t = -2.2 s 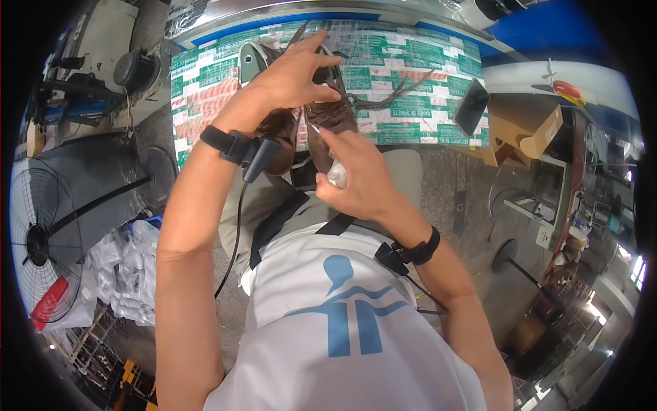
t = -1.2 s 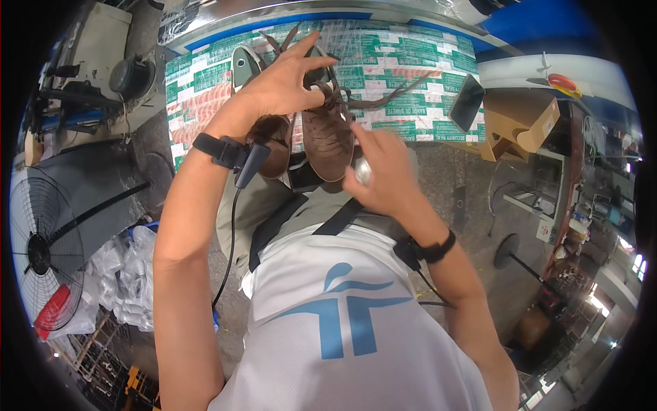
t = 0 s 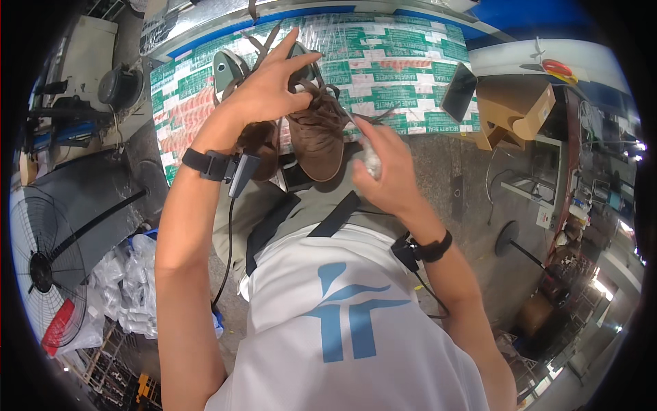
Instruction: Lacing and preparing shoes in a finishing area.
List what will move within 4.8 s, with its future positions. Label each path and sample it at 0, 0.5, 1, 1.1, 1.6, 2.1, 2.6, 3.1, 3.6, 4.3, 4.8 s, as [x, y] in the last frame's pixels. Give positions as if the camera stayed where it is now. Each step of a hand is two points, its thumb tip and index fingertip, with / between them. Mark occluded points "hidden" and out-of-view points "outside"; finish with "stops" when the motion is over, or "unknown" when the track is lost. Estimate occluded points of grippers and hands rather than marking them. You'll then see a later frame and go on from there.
brown sneaker with green insole: [251, 123] [251, 123] [251, 123] [251, 123] [251, 123] [251, 123] [251, 123] [249, 106] [209, 104] outside outside
brown sneaker with green insole: [313, 117] [316, 116] [316, 112] [315, 114] [316, 111] [317, 111] [320, 113] [319, 105] [285, 68] outside outside
small clear squeeze bottle with nozzle: [370, 159] [351, 162] [364, 180] [353, 176] [332, 165] [349, 158] [394, 152] [382, 93] stops
left hand: [300, 94]/[320, 53] [304, 96]/[324, 56] [300, 94]/[323, 54] [297, 95]/[323, 54] [298, 93]/[325, 53] [300, 93]/[328, 54] [300, 98]/[318, 55] [279, 130]/[228, 104] [242, 124]/[214, 100] outside [222, 80]/[206, 56]
right hand: [355, 165]/[360, 123] [337, 162]/[343, 118] [356, 186]/[357, 138] [340, 176]/[346, 126] [320, 172]/[318, 125] [333, 177]/[328, 138] [376, 172]/[372, 126] [304, 148]/[333, 99] [278, 98]/[269, 78] outside outside

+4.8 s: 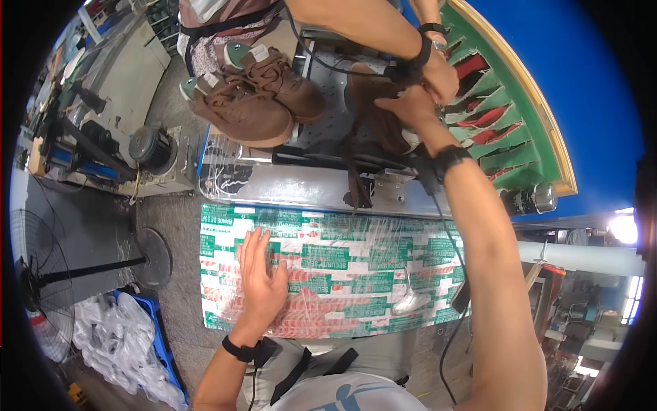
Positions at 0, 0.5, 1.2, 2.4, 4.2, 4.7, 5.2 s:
small clear squeeze bottle with nozzle: [411, 302] [411, 302] [411, 302] [411, 302] [366, 336] [379, 363] [373, 381]
brown sneaker with green insole: [382, 111] [360, 264] [381, 306] stops
brown sneaker with green insole: [430, 132] [430, 132] [401, 104] [309, 318] [307, 327] [307, 353] [303, 332]
left hand: [278, 263]/[267, 234] [264, 272]/[249, 250] [271, 276]/[259, 253] [309, 324]/[287, 301] [291, 334]/[302, 334] [317, 348]/[324, 331] [329, 346]/[325, 349]
right hand: [379, 100]/[397, 81] [401, 268]/[366, 241] [401, 125]/[423, 117] [405, 306]/[411, 285] [345, 328]/[345, 321] [356, 348]/[353, 340] [353, 370]/[350, 358]

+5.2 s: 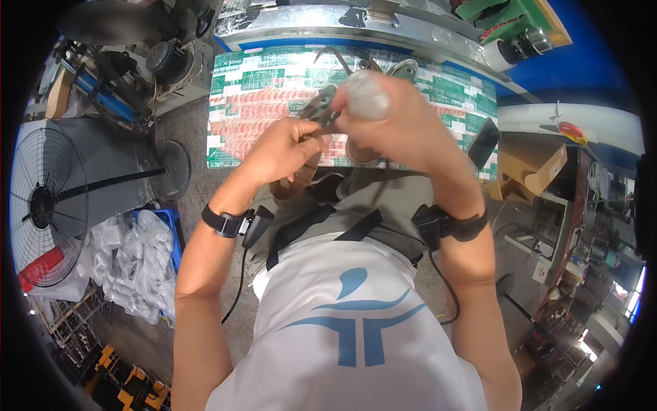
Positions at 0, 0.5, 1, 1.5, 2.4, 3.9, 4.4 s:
small clear squeeze bottle with nozzle: [366, 98] [418, 162] [345, 166] [344, 180] [292, 223] [318, 193] [325, 191]
left hand: [330, 139]/[327, 151] [391, 60]/[386, 65] [297, 50]/[303, 56] [268, 31]/[269, 17] [295, 124]/[307, 89] stops
right hand: [348, 123]/[346, 112] [394, 157]/[399, 146] [327, 172]/[330, 158] [328, 193]/[326, 160] [284, 232]/[272, 191] [308, 203]/[309, 152] [307, 200]/[311, 155]

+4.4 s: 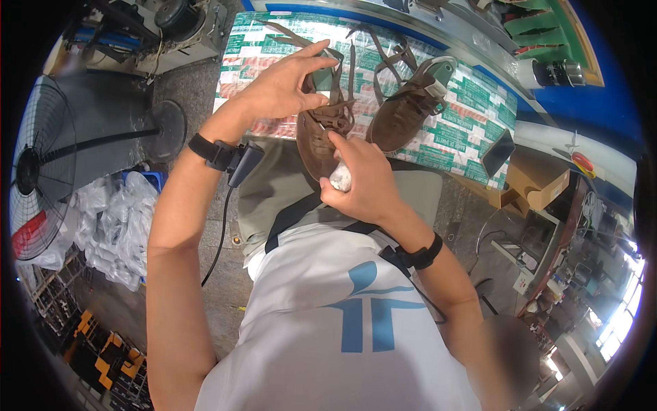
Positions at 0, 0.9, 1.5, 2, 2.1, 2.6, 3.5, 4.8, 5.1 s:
small clear squeeze bottle with nozzle: [341, 176] [449, 154] [434, 150] [428, 163] [431, 168] [432, 179] [413, 175] [424, 185] [434, 185]
brown sneaker with green insole: [411, 105] [411, 105] [406, 122] [407, 123] [408, 123] [426, 129] [404, 121] [422, 119] [420, 120]
brown sneaker with green insole: [322, 118] [347, 113] [351, 125] stops
left hand: [319, 100]/[336, 62] [340, 136]/[343, 128] [403, 143]/[389, 118] [395, 124]/[382, 119] [395, 129]/[384, 129] outside [428, 106]/[419, 108] [462, 60]/[436, 30] [450, 94]/[453, 66]
right hand: [321, 184]/[331, 135] [439, 147]/[457, 133] [422, 143]/[433, 130] [418, 157]/[428, 142] [422, 163]/[433, 146] [418, 182]/[426, 151] [390, 169]/[419, 149] [410, 177]/[427, 162] [414, 181]/[442, 154]

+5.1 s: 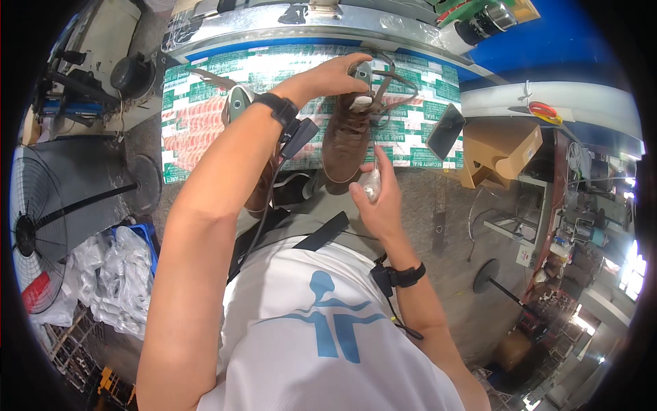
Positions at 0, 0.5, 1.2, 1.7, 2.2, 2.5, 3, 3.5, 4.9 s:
small clear squeeze bottle with nozzle: [373, 185] [351, 163] [373, 164] [385, 202] [372, 183] [367, 171] [367, 169] [370, 167] [399, 138]
brown sneaker with green insole: [255, 154] [255, 154] [255, 154] [255, 154] [255, 154] [255, 154] [255, 154] [255, 154] [244, 137]
left hand: [370, 88]/[371, 60] [355, 87]/[356, 61] [367, 89]/[353, 61] [359, 85]/[348, 56] [350, 86]/[341, 57] [353, 87]/[343, 57] [356, 87]/[345, 56] [356, 89]/[344, 59] [273, 160]/[239, 132]
right hand: [348, 186]/[375, 151] [333, 168]/[352, 117] [351, 173]/[361, 131] [369, 205]/[381, 164] [356, 190]/[365, 146] [356, 171]/[369, 131] [352, 171]/[368, 132] [356, 167]/[370, 130] [334, 140]/[354, 123]

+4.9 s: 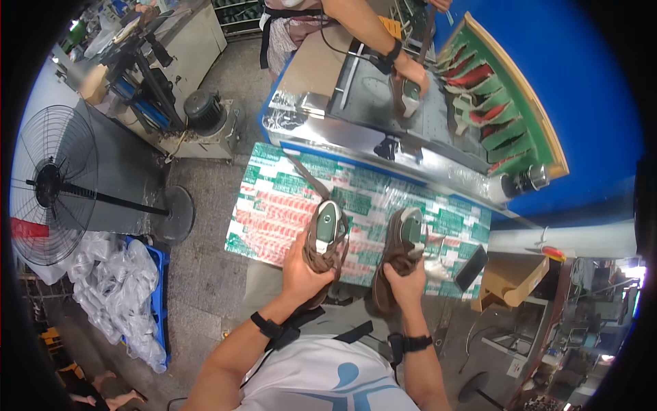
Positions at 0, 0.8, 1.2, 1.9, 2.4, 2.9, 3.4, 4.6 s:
brown sneaker with green insole: [400, 255] [326, 58] [340, 52] [340, 52] [340, 52] hidden hidden hidden
brown sneaker with green insole: [324, 247] [303, 86] [324, 68] [324, 68] [324, 68] hidden hidden hidden
brown sneaker with green insole: [407, 95] [407, 95] [443, 185] [329, 225] [331, 223] [381, 236] [378, 267] [378, 267]
brown sneaker with green insole: hidden hidden [459, 93] [459, 93] [452, 100] [479, 146] [331, 243] [328, 275]
left hand: [333, 267]/[311, 233] [316, 112]/[283, 88] [351, 170]/[346, 144] [337, 242]/[309, 199] [340, 241]/[315, 203] [380, 263]/[366, 217] [315, 272]/[288, 227] [320, 245]/[319, 239]
right hand: [387, 263]/[404, 252] [328, 77]/[326, 69] [421, 196]/[462, 177] [395, 207]/[400, 196] [446, 102]/[462, 109] [508, 187]/[496, 175] [345, 210]/[330, 192] [351, 261]/[357, 248]

